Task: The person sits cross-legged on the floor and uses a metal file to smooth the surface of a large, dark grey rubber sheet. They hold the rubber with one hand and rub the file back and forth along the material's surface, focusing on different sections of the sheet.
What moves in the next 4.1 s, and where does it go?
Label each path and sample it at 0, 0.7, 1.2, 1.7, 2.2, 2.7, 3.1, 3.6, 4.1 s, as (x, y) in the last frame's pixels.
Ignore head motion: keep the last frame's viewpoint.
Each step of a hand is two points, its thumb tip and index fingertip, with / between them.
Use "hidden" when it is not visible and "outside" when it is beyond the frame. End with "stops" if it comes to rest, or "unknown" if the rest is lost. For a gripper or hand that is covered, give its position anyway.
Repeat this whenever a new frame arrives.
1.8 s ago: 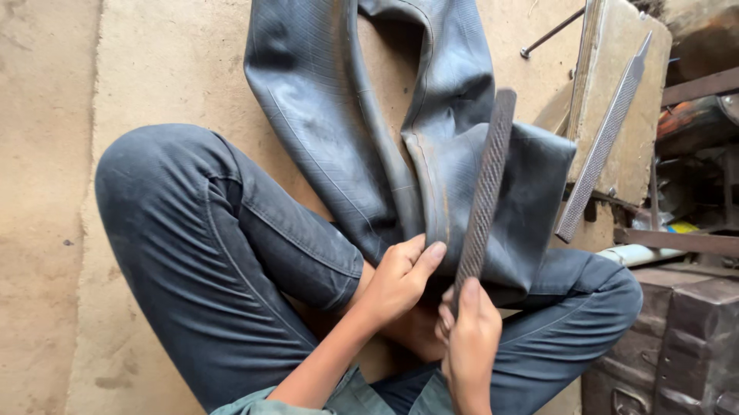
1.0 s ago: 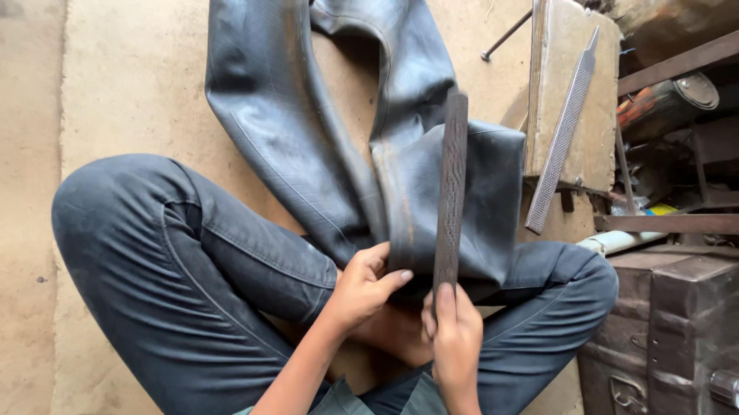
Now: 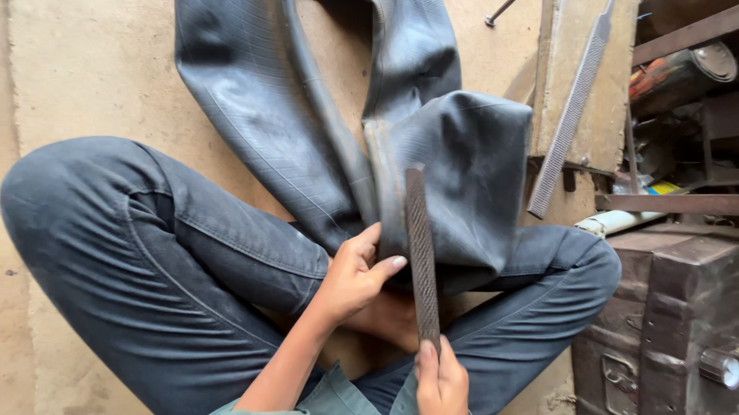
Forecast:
left hand: (402, 264)/(409, 234) (400, 263)/(412, 242) (403, 264)/(410, 245) (407, 268)/(415, 248) (409, 271)/(417, 253) (399, 275)/(407, 258) (399, 270)/(404, 253) (399, 269)/(406, 250) (400, 267)/(411, 247)
right hand: (428, 342)/(420, 341) (436, 344)/(420, 355) (445, 329)/(427, 342) (435, 279)/(415, 289) (437, 344)/(427, 347) (443, 357)/(433, 365) (431, 287)/(413, 301) (424, 303)/(408, 316) (414, 359)/(412, 356)

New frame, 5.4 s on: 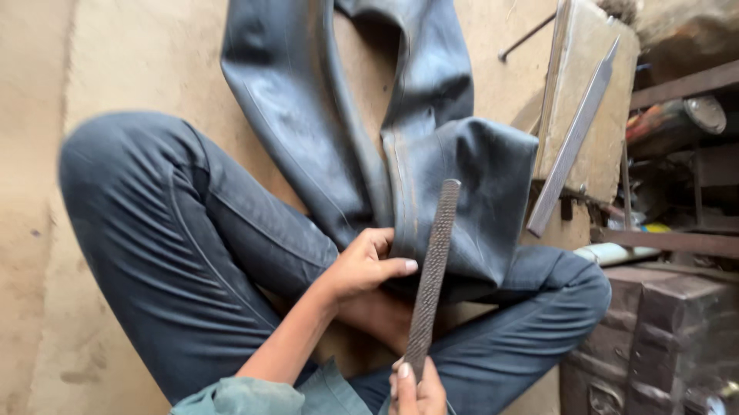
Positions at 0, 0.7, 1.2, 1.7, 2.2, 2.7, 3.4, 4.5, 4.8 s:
left hand: (412, 270)/(424, 253) (408, 264)/(419, 254) (407, 247)/(418, 244) (406, 237)/(414, 247) (407, 235)/(413, 245) (399, 233)/(410, 242) (387, 206)/(403, 199) (390, 219)/(403, 223) (389, 217)/(400, 223)
right hand: (405, 358)/(398, 360) (409, 362)/(409, 354) (417, 368)/(408, 374) (429, 284)/(411, 295) (423, 294)/(407, 305) (426, 345)/(413, 349) (437, 266)/(425, 285) (418, 352)/(410, 352) (415, 263)/(404, 281)

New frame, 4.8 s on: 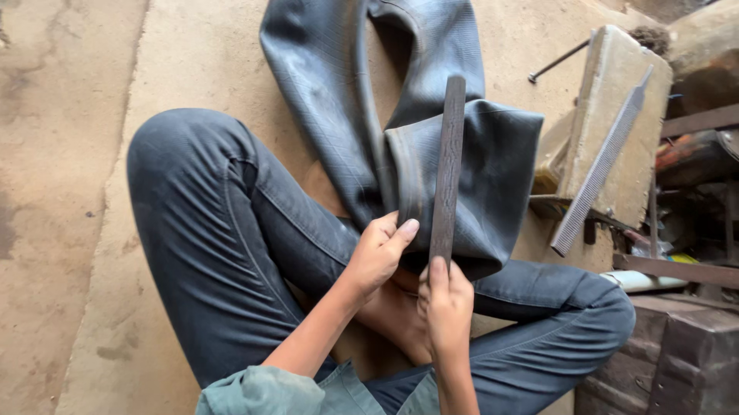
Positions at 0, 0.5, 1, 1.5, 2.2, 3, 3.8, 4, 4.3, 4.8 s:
left hand: (417, 219)/(428, 226) (417, 221)/(430, 223) (412, 214)/(427, 211) (415, 216)/(431, 216) (416, 217)/(431, 215) (419, 211)/(437, 215) (412, 214)/(431, 219) (413, 213)/(433, 221) (428, 219)/(440, 230) (443, 228)/(457, 226)
right hand: (439, 267)/(426, 285) (430, 329)/(417, 343) (439, 353)/(425, 357) (442, 285)/(423, 306) (457, 291)/(434, 303) (440, 319)/(423, 337) (430, 299)/(414, 321) (454, 263)/(434, 281) (540, 325)/(511, 330) (543, 349)/(513, 349)

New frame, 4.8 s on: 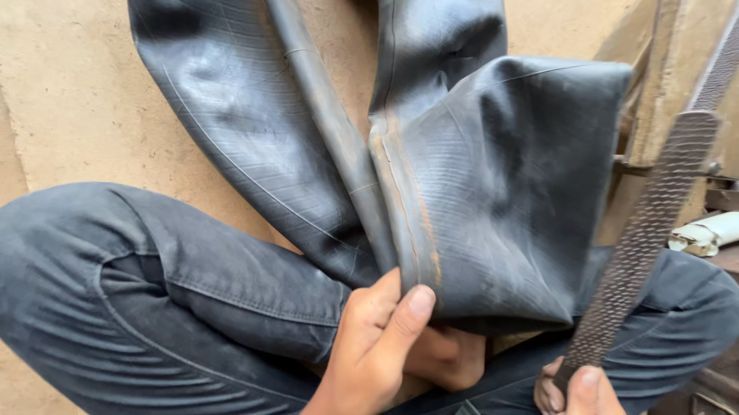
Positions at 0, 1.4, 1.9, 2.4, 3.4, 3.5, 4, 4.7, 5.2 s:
left hand: (423, 296)/(449, 278) (407, 260)/(436, 257) (403, 252)/(434, 251) (417, 241)/(445, 219) (430, 279)/(460, 275) (429, 283)/(460, 275) (439, 317)/(460, 284) (441, 311)/(457, 265) (442, 306)/(453, 274)
right hand: (592, 374)/(553, 371) (447, 382)/(432, 386) (457, 397)/(452, 389) outside (465, 370)/(449, 382) (470, 343)/(451, 363) (504, 403)/(480, 398) (508, 388)/(489, 410) (506, 354)/(483, 383)

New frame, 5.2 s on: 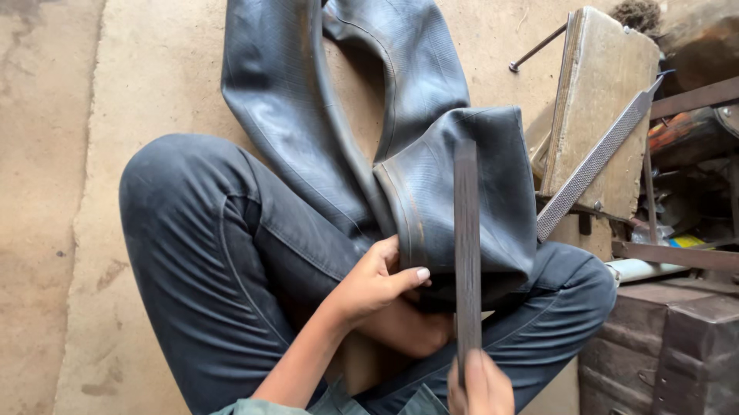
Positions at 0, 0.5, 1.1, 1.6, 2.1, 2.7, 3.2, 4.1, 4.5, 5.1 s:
left hand: (427, 273)/(435, 252) (432, 271)/(438, 259) (430, 282)/(439, 269) (434, 286)/(438, 264) (429, 284)/(432, 261) (432, 286)/(443, 265) (430, 288)/(441, 269) (435, 286)/(421, 276) (431, 280)/(437, 256) (437, 283)/(440, 270)
right hand: (472, 325)/(454, 350) (451, 306)/(435, 329) (459, 324)/(445, 347) (476, 362)/(461, 384) (474, 328)/(458, 350) (463, 314)/(444, 334) (447, 342)/(434, 364) (458, 319)/(446, 345) (489, 362)/(472, 378) (475, 297)/(453, 325)

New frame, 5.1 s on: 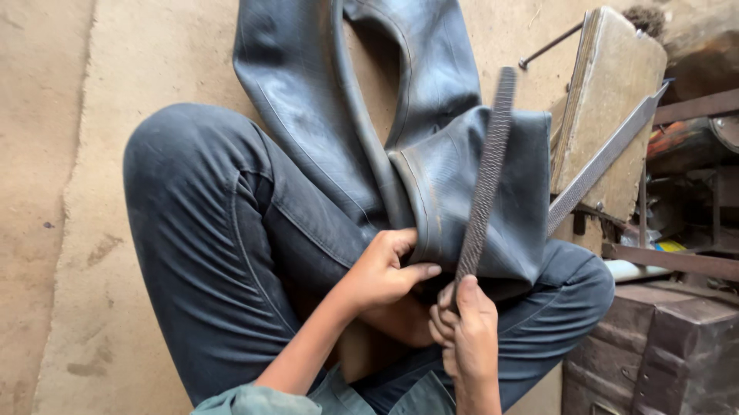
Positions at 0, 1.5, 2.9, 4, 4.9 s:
left hand: (438, 268)/(442, 255) (436, 259)/(444, 244) (431, 267)/(432, 257) (432, 259)/(441, 235) (438, 258)/(450, 230)
right hand: (472, 285)/(448, 311) (464, 267)/(441, 293) (449, 322)/(432, 349) (463, 311)/(474, 272) (454, 362)/(467, 323)

